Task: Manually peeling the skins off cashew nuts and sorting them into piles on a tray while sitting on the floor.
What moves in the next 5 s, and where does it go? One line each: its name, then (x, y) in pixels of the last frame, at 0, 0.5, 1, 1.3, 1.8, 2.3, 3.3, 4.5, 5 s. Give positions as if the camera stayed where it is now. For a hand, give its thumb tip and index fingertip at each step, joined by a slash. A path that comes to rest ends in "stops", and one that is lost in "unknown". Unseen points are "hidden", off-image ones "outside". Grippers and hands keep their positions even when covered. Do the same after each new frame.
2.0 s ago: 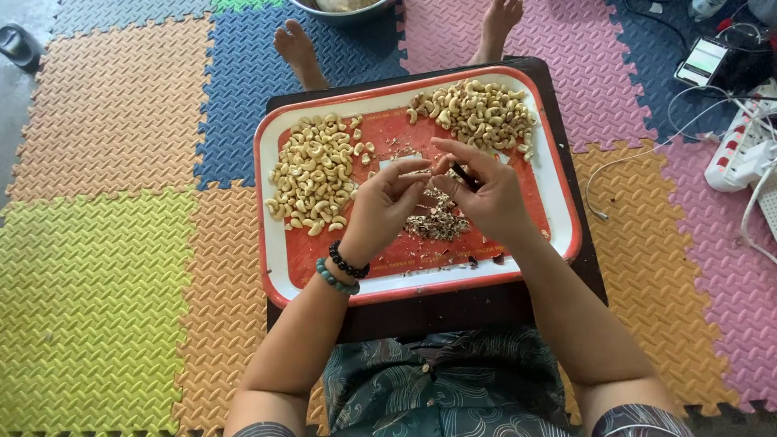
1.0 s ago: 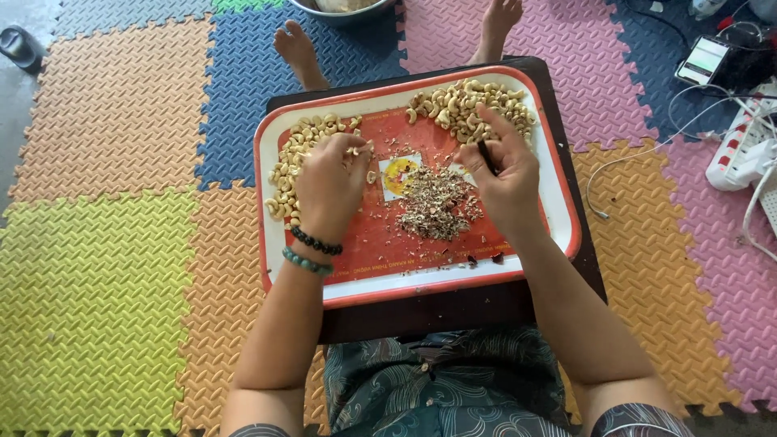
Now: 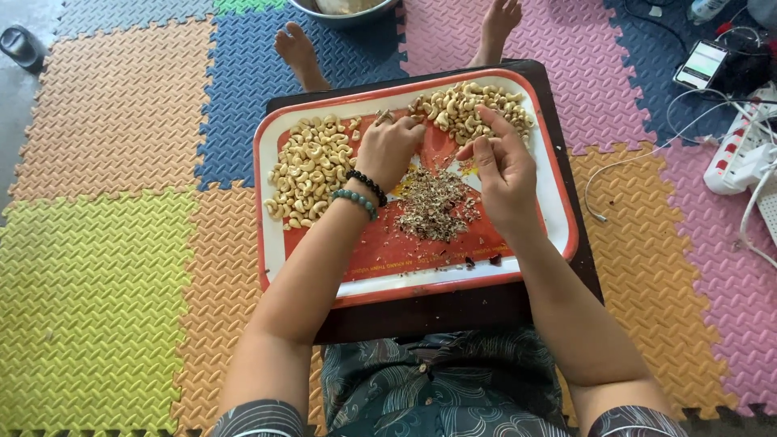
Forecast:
small black-handled peeling knife: (469, 173) (462, 179) (453, 188) (453, 189) (452, 191) (452, 192) (457, 187) (483, 159) (456, 176)
cashew nut: (415, 119) (414, 158) (412, 167) (411, 169) (410, 174) (412, 173) (407, 170) hidden hidden
cashew nut: hidden hidden hidden hidden hidden hidden hidden (459, 163) (428, 182)
left hand: (408, 136)/(418, 134) (409, 174)/(408, 151) (410, 177)/(409, 153) (408, 178)/(410, 158) (409, 183)/(410, 167) (409, 183)/(409, 164) (412, 178)/(405, 155) (411, 182)/(417, 159) (423, 188)/(430, 172)
right hand: (481, 141)/(478, 109) (437, 169)/(430, 149) (425, 181)/(421, 158) (421, 184)/(419, 159) (422, 183)/(413, 165) (421, 186)/(417, 160) (427, 176)/(420, 157) (457, 167)/(465, 114) (426, 189)/(438, 136)

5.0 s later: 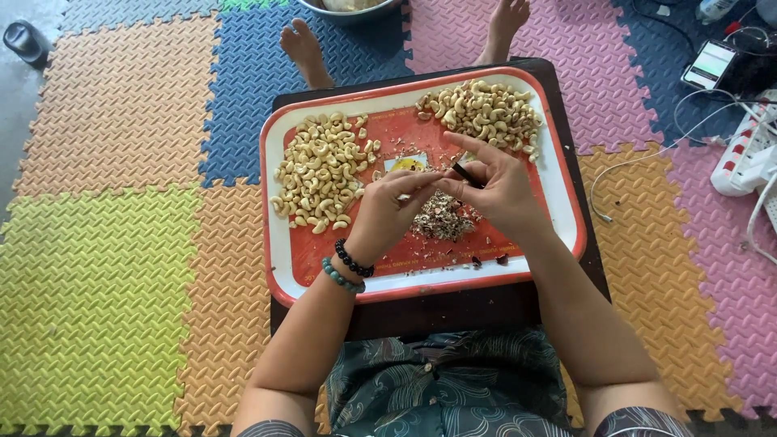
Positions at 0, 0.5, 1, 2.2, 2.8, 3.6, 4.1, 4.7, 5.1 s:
small black-handled peeling knife: (466, 175) (471, 172) (472, 173) (467, 189) (468, 189) (471, 188) (500, 162) (547, 147) (481, 166)
cashew nut: (438, 181) (433, 177) (423, 168) (427, 167) (422, 171) (424, 166) (420, 171) hidden hidden
cashew nut: hidden hidden hidden hidden hidden hidden hidden (526, 148) (443, 176)
left hand: (433, 186)/(440, 170) (429, 186)/(426, 178) (421, 173)/(424, 158) (418, 172)/(424, 165) (413, 172)/(425, 164) (421, 171)/(425, 162) (426, 174)/(418, 164) (407, 165)/(407, 170) (435, 186)/(436, 170)
right hand: (436, 188)/(449, 134) (436, 180)/(456, 127) (461, 159)/(447, 131) (438, 174)/(427, 155) (439, 179)/(428, 157) (445, 171)/(430, 155) (469, 149)/(470, 120) (531, 161)/(537, 119) (445, 186)/(457, 127)

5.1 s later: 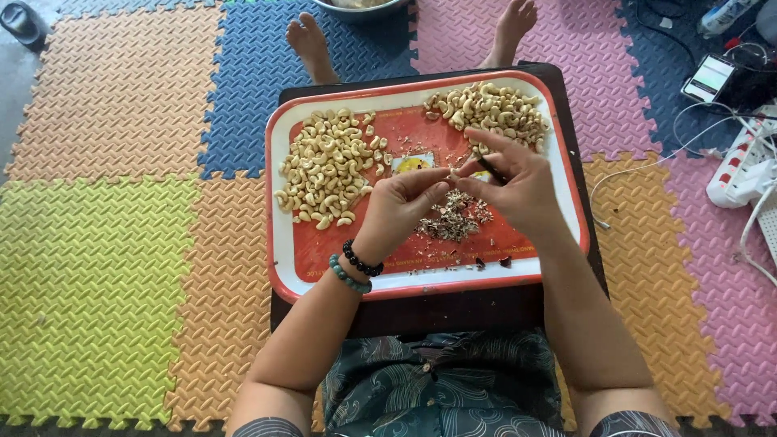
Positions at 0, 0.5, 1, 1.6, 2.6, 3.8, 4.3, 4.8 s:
small black-handled peeling knife: (490, 170) (493, 179) (477, 192) stops
cashew nut: (452, 178) (431, 171) (430, 166) (432, 165) stops
left hand: (442, 188)/(444, 172) (429, 174)/(433, 164) (424, 169)/(428, 157) (430, 174)/(429, 153) (429, 177)/(430, 164) (429, 173)/(436, 169) stops
right hand: (453, 187)/(468, 130) (466, 164)/(457, 140) (447, 180)/(439, 162) (443, 179)/(437, 165) (449, 176)/(437, 161) (449, 173)/(443, 160) stops

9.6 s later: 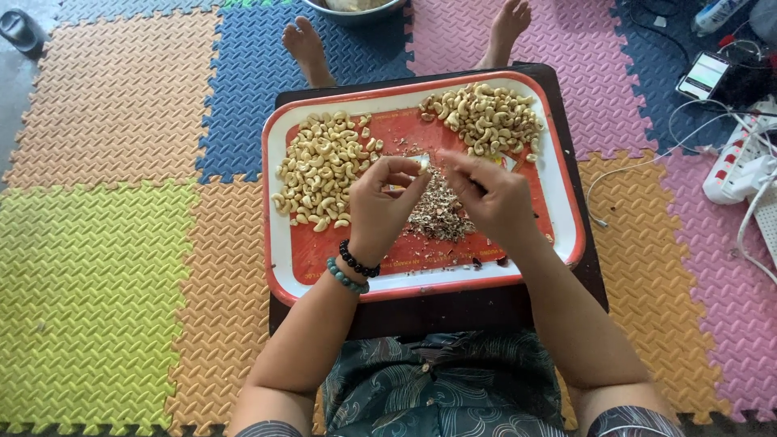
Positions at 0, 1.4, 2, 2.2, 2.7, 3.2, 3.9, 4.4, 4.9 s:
right hand: (446, 170)/(442, 152) (447, 173)/(437, 154) (439, 180)/(434, 161) (440, 178)/(432, 162) (442, 178)/(435, 159) (439, 180)/(434, 166) (447, 172)/(437, 161) (442, 178)/(436, 161) (441, 184)/(431, 165)

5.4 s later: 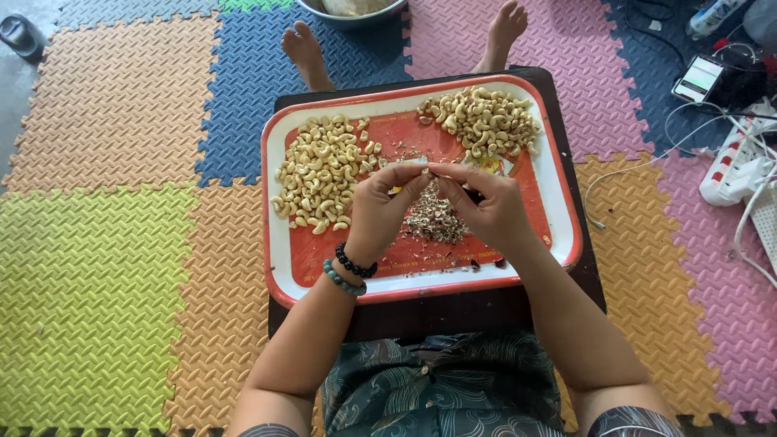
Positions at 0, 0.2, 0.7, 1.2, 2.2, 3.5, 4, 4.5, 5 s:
small black-handled peeling knife: (472, 194) (472, 194) (475, 193) (476, 192) (471, 196) (470, 195) (470, 196) (482, 183) (563, 135)
left hand: (427, 179)/(426, 170) (426, 177)/(428, 166) (425, 178)/(429, 165) (425, 178)/(428, 166) (425, 178)/(419, 165) (430, 178)/(421, 164) (430, 177)/(422, 165) (436, 180)/(423, 167) (378, 161)/(371, 141)
right hand: (442, 181)/(434, 167) (441, 181)/(434, 166) (440, 181)/(435, 166) (443, 175)/(436, 165) (438, 184)/(432, 164) (438, 181)/(434, 161) (441, 176)/(431, 164) (457, 168)/(446, 154) (549, 133)/(562, 95)

